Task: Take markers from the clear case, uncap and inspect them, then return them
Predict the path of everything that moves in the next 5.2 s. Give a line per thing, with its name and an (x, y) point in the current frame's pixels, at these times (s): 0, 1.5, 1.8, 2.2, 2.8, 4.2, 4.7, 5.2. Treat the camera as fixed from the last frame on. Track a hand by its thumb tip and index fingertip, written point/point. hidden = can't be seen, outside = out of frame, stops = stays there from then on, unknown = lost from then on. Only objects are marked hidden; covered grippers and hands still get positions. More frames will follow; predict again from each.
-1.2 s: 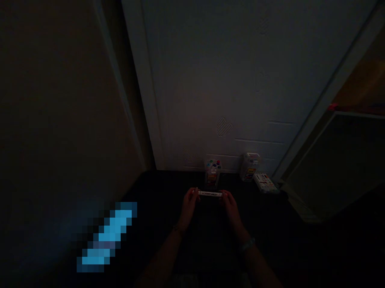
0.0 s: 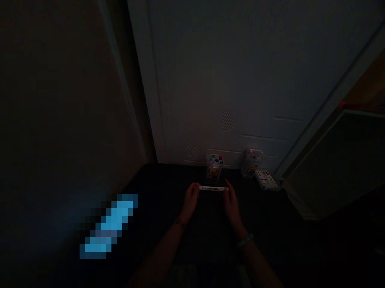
right hand: (226, 190)/(227, 181) (224, 190)/(225, 182) (224, 190)/(225, 182) (225, 190)/(224, 183) (225, 191)/(224, 184) (228, 189)/(224, 188) (225, 190)/(223, 188) (227, 189)/(226, 197)

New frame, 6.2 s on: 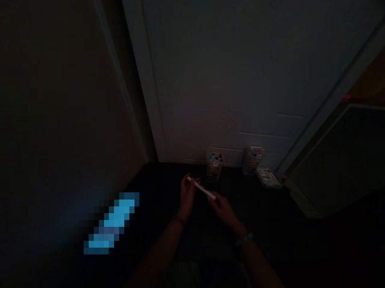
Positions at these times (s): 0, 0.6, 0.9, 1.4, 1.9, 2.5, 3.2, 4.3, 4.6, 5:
white marker: (202, 189) (205, 199) (209, 196) (205, 198) (204, 195) (203, 194) (205, 195) (206, 196) (206, 196) (205, 193)
left hand: (193, 181)/(189, 174) (204, 184)/(204, 174) (207, 186)/(210, 180) (206, 185)/(206, 177) (203, 183)/(202, 176) (204, 184)/(203, 176) (206, 185)/(204, 176) (207, 186)/(207, 180) (206, 185)/(207, 181) (201, 183)/(205, 180)
right hand: (210, 199)/(206, 194) (206, 202)/(201, 204) (208, 199)/(204, 197) (205, 206)/(201, 202) (202, 217)/(201, 205) (202, 217)/(201, 206) (203, 216)/(200, 210) (204, 209)/(202, 207) (204, 210)/(203, 206) (205, 206)/(204, 205)

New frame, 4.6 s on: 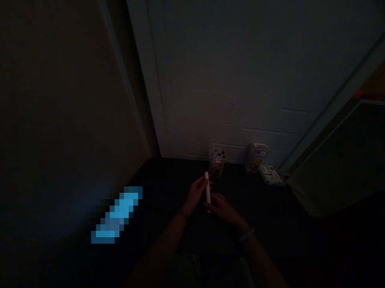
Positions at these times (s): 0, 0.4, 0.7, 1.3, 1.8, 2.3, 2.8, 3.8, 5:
white marker: (208, 191) (207, 189) (207, 191) (208, 192) (210, 187) (219, 194) (217, 196) (207, 188) (212, 193)
left hand: (208, 180)/(209, 176) (204, 178)/(208, 176) (205, 178)/(208, 174) (208, 180)/(210, 178) (213, 185)/(215, 179) (221, 195)/(224, 189) (220, 197)/(220, 194) (210, 185)/(206, 181) (212, 193)/(215, 187)
right hand: (206, 205)/(205, 201) (207, 201)/(206, 200) (206, 201)/(204, 201) (206, 203)/(204, 201) (209, 198)/(206, 193) (213, 196)/(209, 193) (212, 196)/(209, 190) stops

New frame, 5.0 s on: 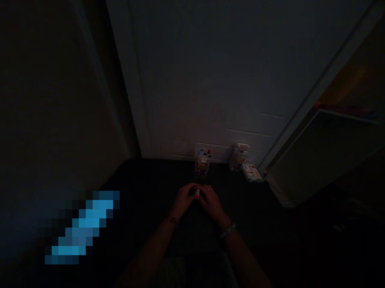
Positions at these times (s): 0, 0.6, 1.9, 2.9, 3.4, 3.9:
white marker: (197, 194) (201, 191) (201, 180) stops
left hand: (198, 194)/(201, 187) (198, 194)/(201, 186) (188, 178)/(190, 180) (185, 178)/(186, 185) stops
right hand: (198, 195)/(194, 188) (199, 193)/(196, 187) (221, 181)/(214, 177) (218, 181)/(213, 178) stops

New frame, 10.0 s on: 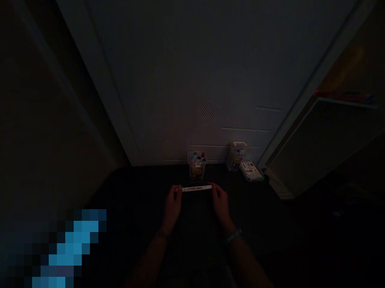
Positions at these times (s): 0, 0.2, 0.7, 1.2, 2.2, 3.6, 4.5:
left hand: (182, 188)/(184, 192) (181, 188)/(183, 191) (180, 188)/(183, 191) (187, 191)/(189, 191) (184, 189)/(186, 186) (187, 194)/(189, 197) (181, 190)/(182, 199)
right hand: (214, 187)/(209, 184) (214, 186)/(208, 184) (213, 185)/(208, 183) (216, 185)/(213, 183) (210, 188)/(207, 188) (213, 188)/(210, 190) (213, 189)/(211, 197)

